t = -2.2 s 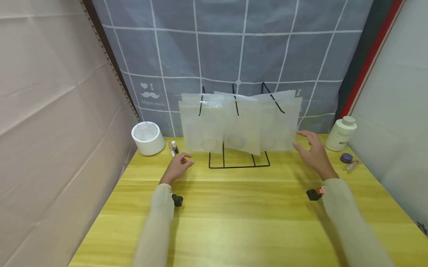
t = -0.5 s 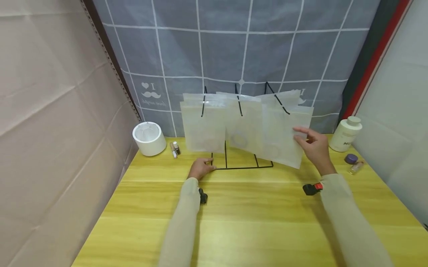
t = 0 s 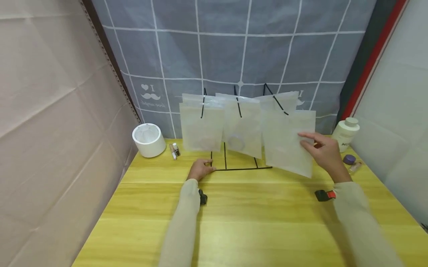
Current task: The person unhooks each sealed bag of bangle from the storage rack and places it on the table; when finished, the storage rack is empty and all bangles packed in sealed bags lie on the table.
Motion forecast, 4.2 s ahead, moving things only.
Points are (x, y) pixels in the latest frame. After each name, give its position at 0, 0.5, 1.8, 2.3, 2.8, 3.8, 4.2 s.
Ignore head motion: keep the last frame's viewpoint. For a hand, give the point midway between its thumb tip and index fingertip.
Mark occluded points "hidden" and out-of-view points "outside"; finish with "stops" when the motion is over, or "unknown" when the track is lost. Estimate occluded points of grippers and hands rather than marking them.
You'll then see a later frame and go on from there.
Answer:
sealed plastic bag with pink bangle: (289, 142) (329, 173) hidden (370, 219) stops
sealed plastic bag with white bangle: (280, 103) (280, 103) (280, 103) (280, 103) (280, 103) (274, 123) (276, 129)
right hand: (303, 139) (352, 165) unknown

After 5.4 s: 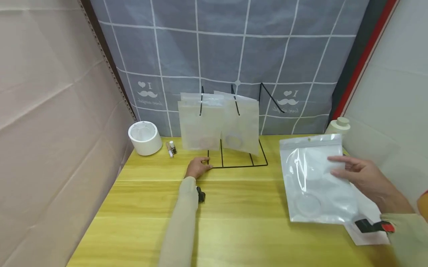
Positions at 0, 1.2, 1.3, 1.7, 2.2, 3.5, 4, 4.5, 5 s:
sealed plastic bag with white bangle: (317, 179) (310, 202) (310, 203) (314, 216) stops
sealed plastic bag with blue-gray bangle: (241, 126) (241, 126) (241, 126) (241, 126) (241, 126) (241, 133) (243, 141) (252, 149) (271, 198)
right hand: (330, 167) (318, 195) (318, 195) (311, 178) (259, 135) (250, 132) (253, 139) (264, 147) (279, 185)

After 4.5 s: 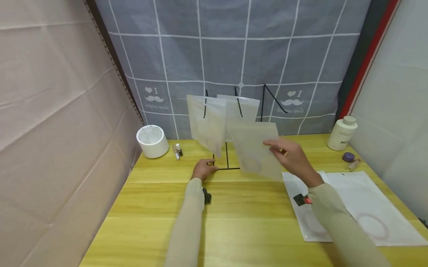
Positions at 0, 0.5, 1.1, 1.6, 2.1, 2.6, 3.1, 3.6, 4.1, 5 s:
sealed plastic bag with blue-gray bangle: (256, 150) (276, 199) (273, 204) stops
sealed plastic bag with dark brown bangle: (241, 113) (241, 113) (241, 113) (241, 113) (241, 113) (241, 113) (241, 121) (241, 122) (242, 126) (247, 141)
right hand: (267, 148) (284, 185) (284, 195) (284, 194) (275, 164) (251, 129) (247, 122) (246, 122) (248, 127) (259, 140)

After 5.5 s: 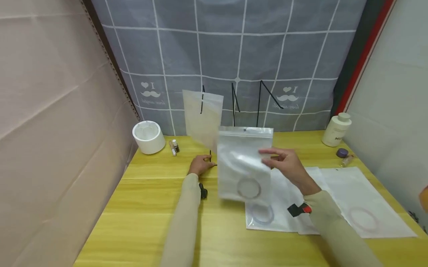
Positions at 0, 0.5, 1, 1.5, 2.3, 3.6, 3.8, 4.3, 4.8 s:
sealed plastic bag with dark brown bangle: (245, 164) (229, 196) stops
sealed plastic bag with pale pink bangle: (203, 122) (203, 122) (203, 122) (203, 122) (203, 122) (209, 126) (207, 126) (205, 132) (203, 142)
left hand: (213, 160) (211, 159) (213, 161) (213, 161) (213, 161) (193, 122) (195, 121) (192, 124) (190, 134)
right hand: (260, 160) (241, 185) (241, 179) (269, 156) (267, 160) stops

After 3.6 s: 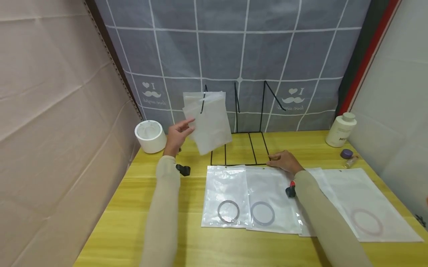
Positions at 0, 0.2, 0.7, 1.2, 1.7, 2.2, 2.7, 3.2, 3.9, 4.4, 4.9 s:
sealed plastic bag with pale pink bangle: (209, 126) (207, 126) (205, 132) (203, 142) (199, 151) (186, 190) (191, 200) stops
sealed plastic bag with lavender bangle: (199, 97) (199, 97) (199, 97) (199, 97) (199, 97) (199, 97) (199, 97) (199, 97) (199, 97) (199, 97) (210, 119)
left hand: (193, 122) (195, 121) (193, 124) (190, 135) (185, 144) (171, 178) (181, 186) (180, 187) (183, 154) (191, 116) (197, 115)

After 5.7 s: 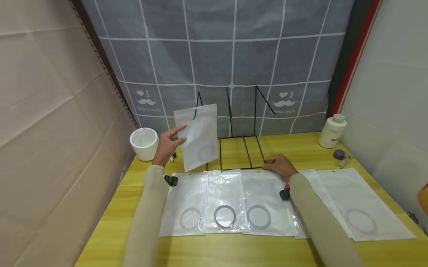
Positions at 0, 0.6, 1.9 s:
sealed plastic bag with lavender bangle: (198, 137) (188, 150) hidden
left hand: (185, 131) (176, 144) unknown

